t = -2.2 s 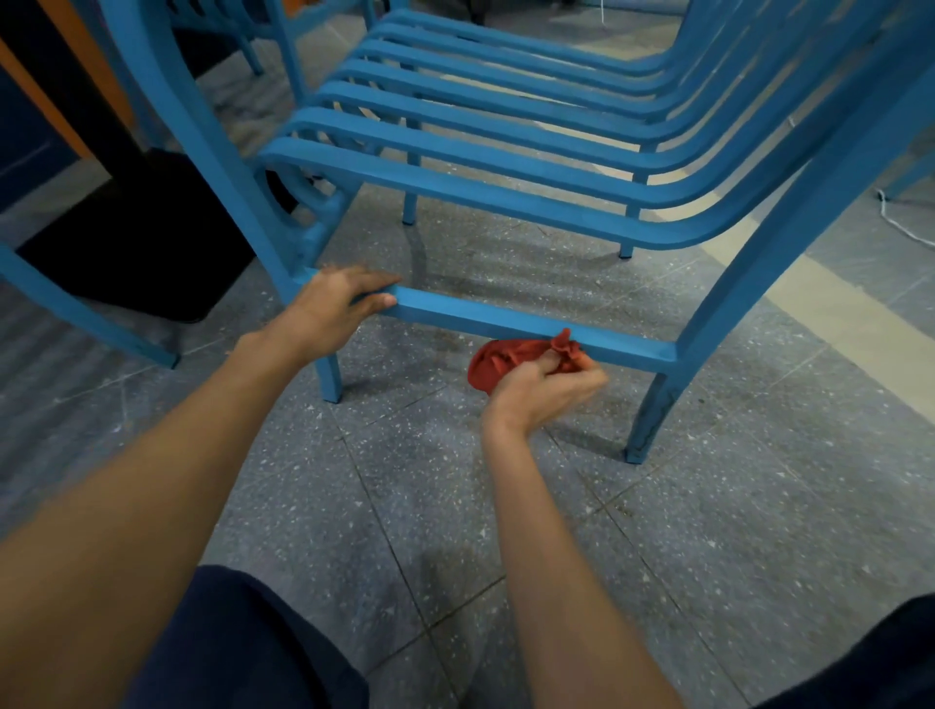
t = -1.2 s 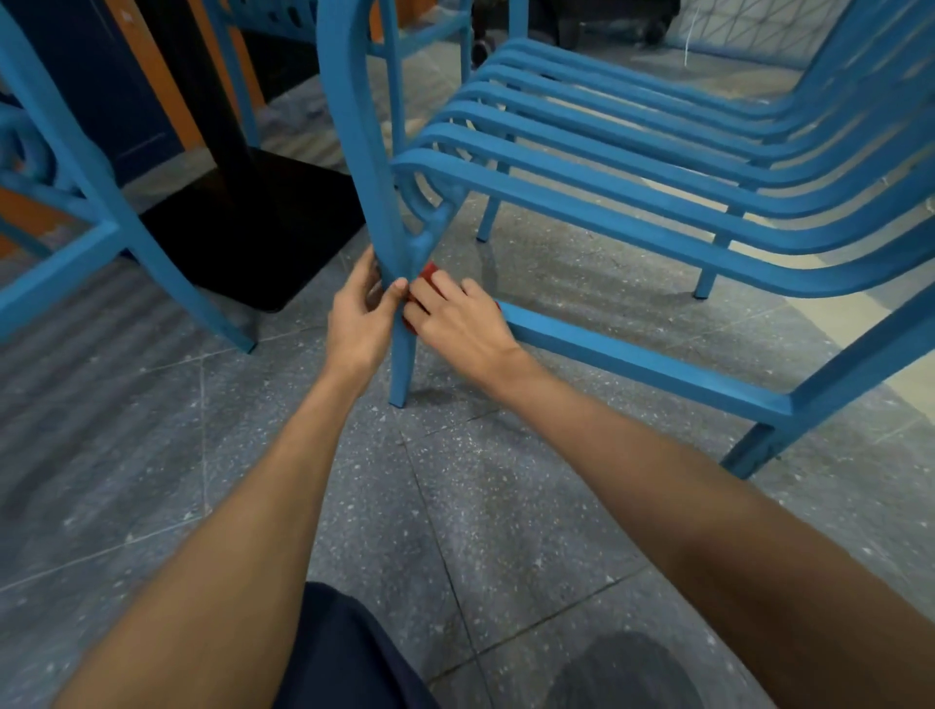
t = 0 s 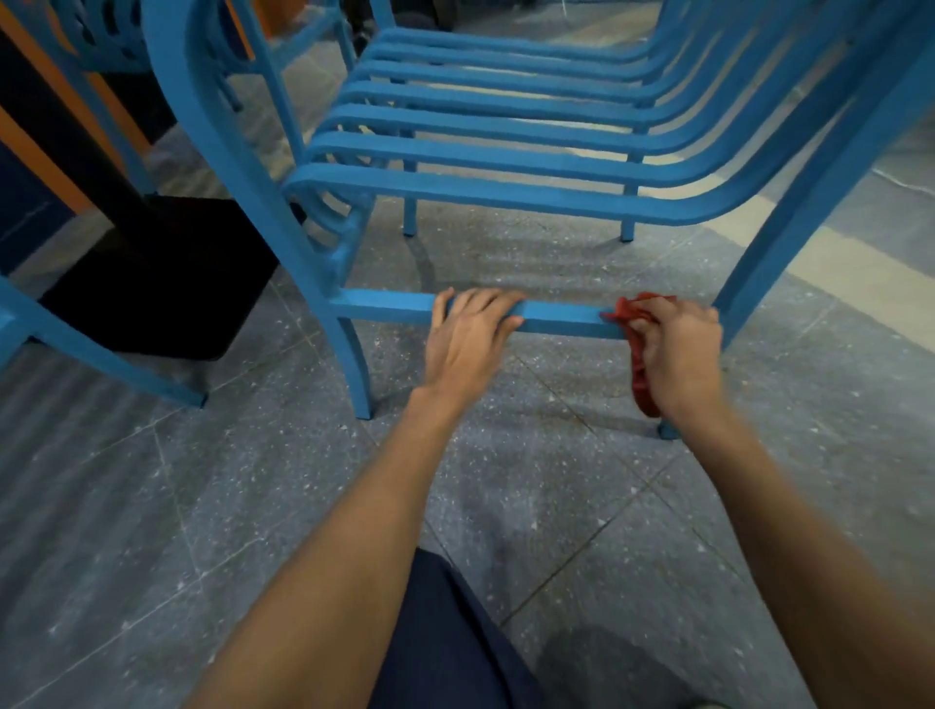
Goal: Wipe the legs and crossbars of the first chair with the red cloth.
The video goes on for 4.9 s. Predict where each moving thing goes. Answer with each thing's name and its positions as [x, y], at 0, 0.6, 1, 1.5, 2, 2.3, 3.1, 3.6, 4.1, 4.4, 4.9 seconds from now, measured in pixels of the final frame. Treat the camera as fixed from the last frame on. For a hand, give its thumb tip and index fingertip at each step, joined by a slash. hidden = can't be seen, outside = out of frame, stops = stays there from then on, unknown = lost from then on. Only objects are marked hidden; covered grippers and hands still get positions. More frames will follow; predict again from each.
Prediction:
red cloth: [638, 344] [654, 349] [644, 351] [775, 449] [749, 365] [711, 395] [691, 426] [688, 431] [669, 458] [671, 456] [666, 452]
left hand: [518, 313]/[521, 292] [514, 313]/[510, 294] [512, 315]/[505, 295] [627, 329]/[612, 294] [712, 330]/[701, 323] [708, 331]/[703, 321] [711, 327]/[696, 318] [722, 329]/[699, 318] [722, 328]/[699, 321] [717, 327]/[699, 318] [725, 325]/[702, 317]
right hand: [629, 309]/[622, 308] [656, 314]/[643, 304] [641, 347]/[628, 335] [800, 414]/[818, 399] [763, 323]/[763, 302] [727, 365]/[721, 339] [715, 405]/[703, 378] [713, 416]/[710, 382] [698, 438]/[689, 417] [699, 435]/[690, 417] [692, 433]/[687, 414]

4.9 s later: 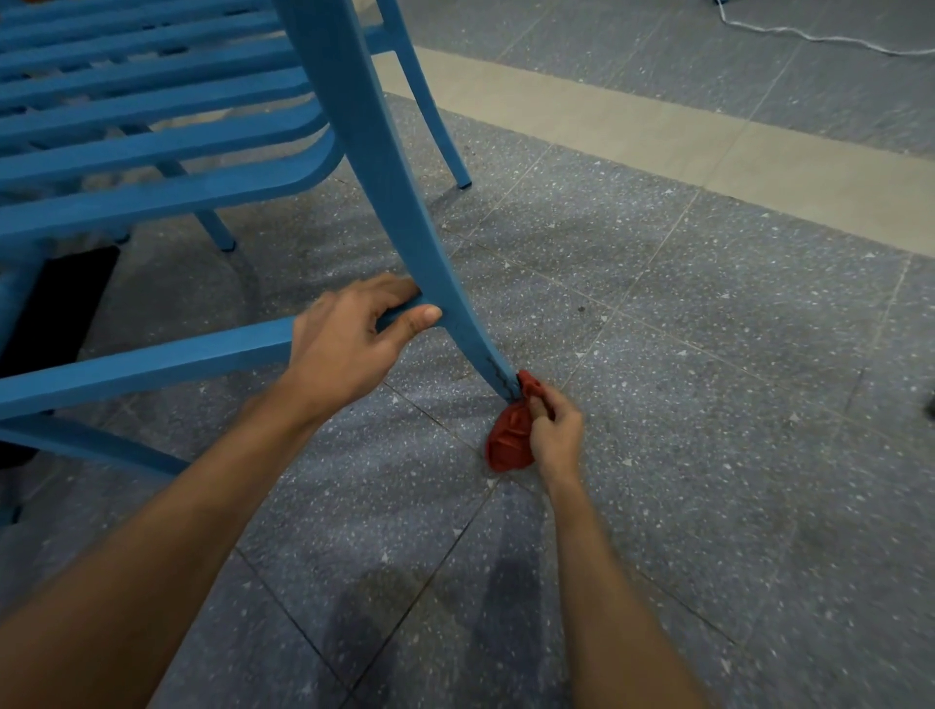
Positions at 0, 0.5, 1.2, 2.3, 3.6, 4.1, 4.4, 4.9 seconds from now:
red cloth: [511, 431] [506, 428] [504, 433] [484, 412] [478, 397] [440, 354] [451, 362] [446, 353]
right hand: [535, 402]/[528, 380] [535, 398]/[528, 374] [531, 404]/[524, 376] [515, 385]/[505, 352] [504, 360]/[490, 322] [467, 302]/[459, 258] [457, 308]/[460, 273] [447, 303]/[448, 281]

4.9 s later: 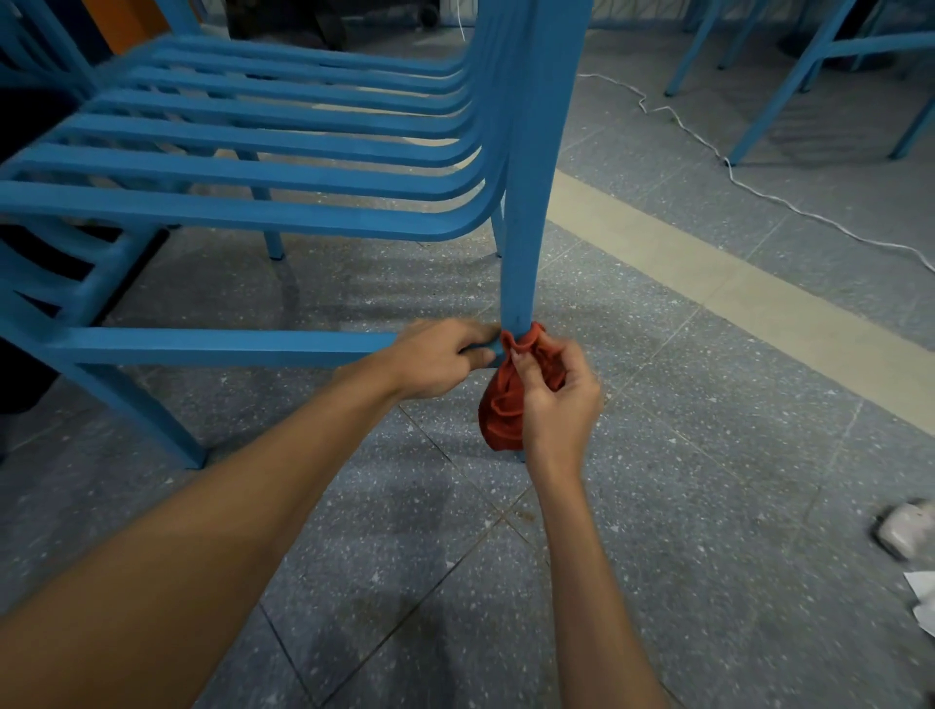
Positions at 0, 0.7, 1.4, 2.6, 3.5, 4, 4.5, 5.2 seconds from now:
red cloth: [508, 392] [521, 423] [503, 315] [472, 389] [474, 419] [455, 349] [446, 406] [493, 481]
left hand: [494, 352]/[514, 329] [481, 409]/[474, 366] [463, 356]/[447, 318] [464, 355]/[450, 319] [456, 354]/[451, 317] [435, 360]/[448, 320] [434, 360]/[446, 322] [469, 419]/[504, 427]
right hand: [518, 352]/[523, 335] [524, 372]/[530, 355] [525, 318]/[520, 317] [476, 362]/[483, 337] [496, 373]/[494, 369] [494, 378]/[499, 365] [469, 328]/[469, 322] [484, 414]/[479, 436]

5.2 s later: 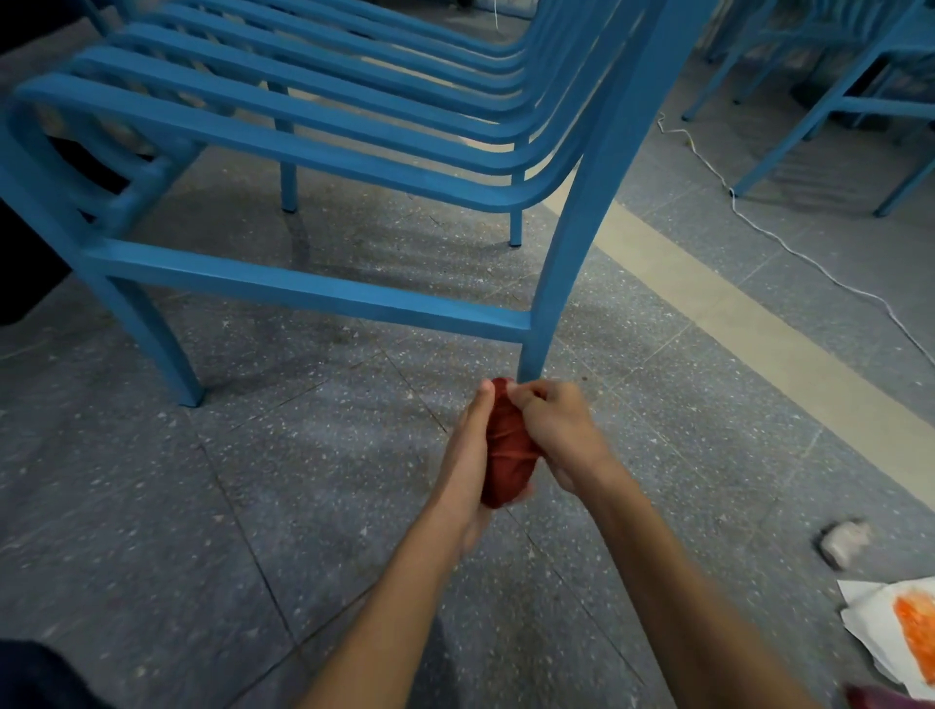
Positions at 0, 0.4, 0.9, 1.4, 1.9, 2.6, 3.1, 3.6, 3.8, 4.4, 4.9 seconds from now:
red cloth: [507, 446] [458, 396] [511, 375] [514, 344] [504, 374] [512, 421] [514, 435] [517, 436] [517, 408] [515, 399] [513, 420]
left hand: [498, 384]/[522, 398] [452, 372]/[474, 370] [508, 350]/[503, 336] [510, 316]/[504, 295] [506, 344]/[499, 324] [504, 403]/[505, 383] [507, 417]/[507, 393] [512, 425]/[504, 397] [512, 399]/[504, 365] [510, 386]/[502, 355] [507, 405]/[504, 373]
right hand: [504, 384]/[496, 404] [560, 364]/[556, 341] [541, 339]/[537, 318] [539, 338]/[539, 319] [536, 342]/[534, 323] stops

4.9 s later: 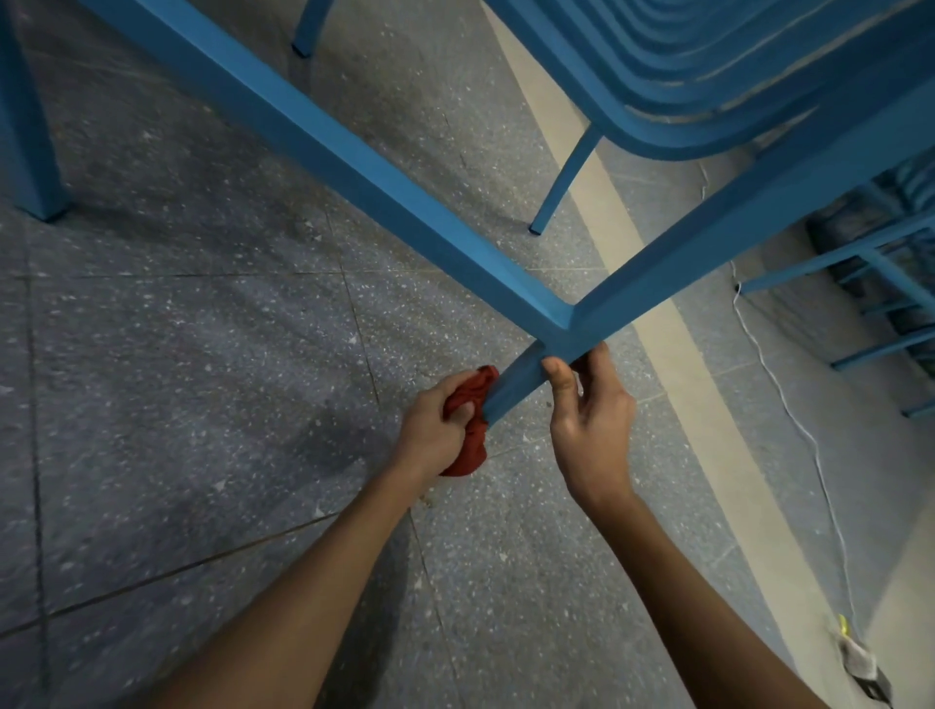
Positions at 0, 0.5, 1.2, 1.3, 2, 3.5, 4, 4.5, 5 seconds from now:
red cloth: [469, 424] [464, 439] [470, 439] [459, 454] [474, 426] [440, 466] [441, 466] [445, 455] [460, 444]
left hand: [471, 403]/[483, 364] [463, 425]/[469, 379] [464, 431]/[470, 387] [452, 437]/[459, 401] [469, 413]/[480, 368] [532, 316]/[537, 262] [547, 325]/[542, 268] [554, 328]/[548, 273] [552, 329]/[548, 273]
right hand: [552, 352]/[560, 324] [554, 353]/[559, 326] [552, 354]/[557, 327] [553, 353]/[558, 326] [552, 351]/[558, 327] [462, 446]/[463, 442] [455, 446]/[463, 443] [462, 445]/[479, 439] [475, 428]/[496, 428]

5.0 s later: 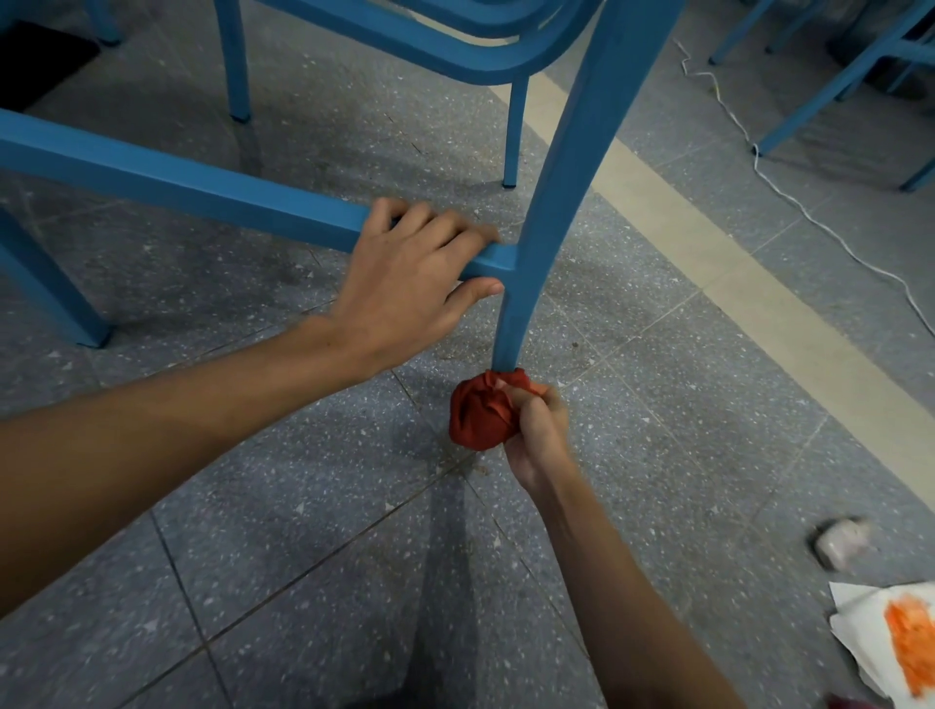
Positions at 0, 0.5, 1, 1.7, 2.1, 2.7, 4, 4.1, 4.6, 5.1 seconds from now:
red cloth: [486, 409] [490, 393] [484, 387] [490, 355] [530, 319] [520, 323] [528, 433] [509, 437] [495, 435] [485, 365]
right hand: [495, 391]/[515, 384] [512, 370]/[514, 357] [507, 385]/[510, 365] [522, 343]/[539, 333] [516, 329]/[512, 301] [507, 325]/[509, 294] [530, 423]/[534, 397] [518, 419]/[516, 402] [515, 405]/[505, 399] [524, 357]/[505, 338]

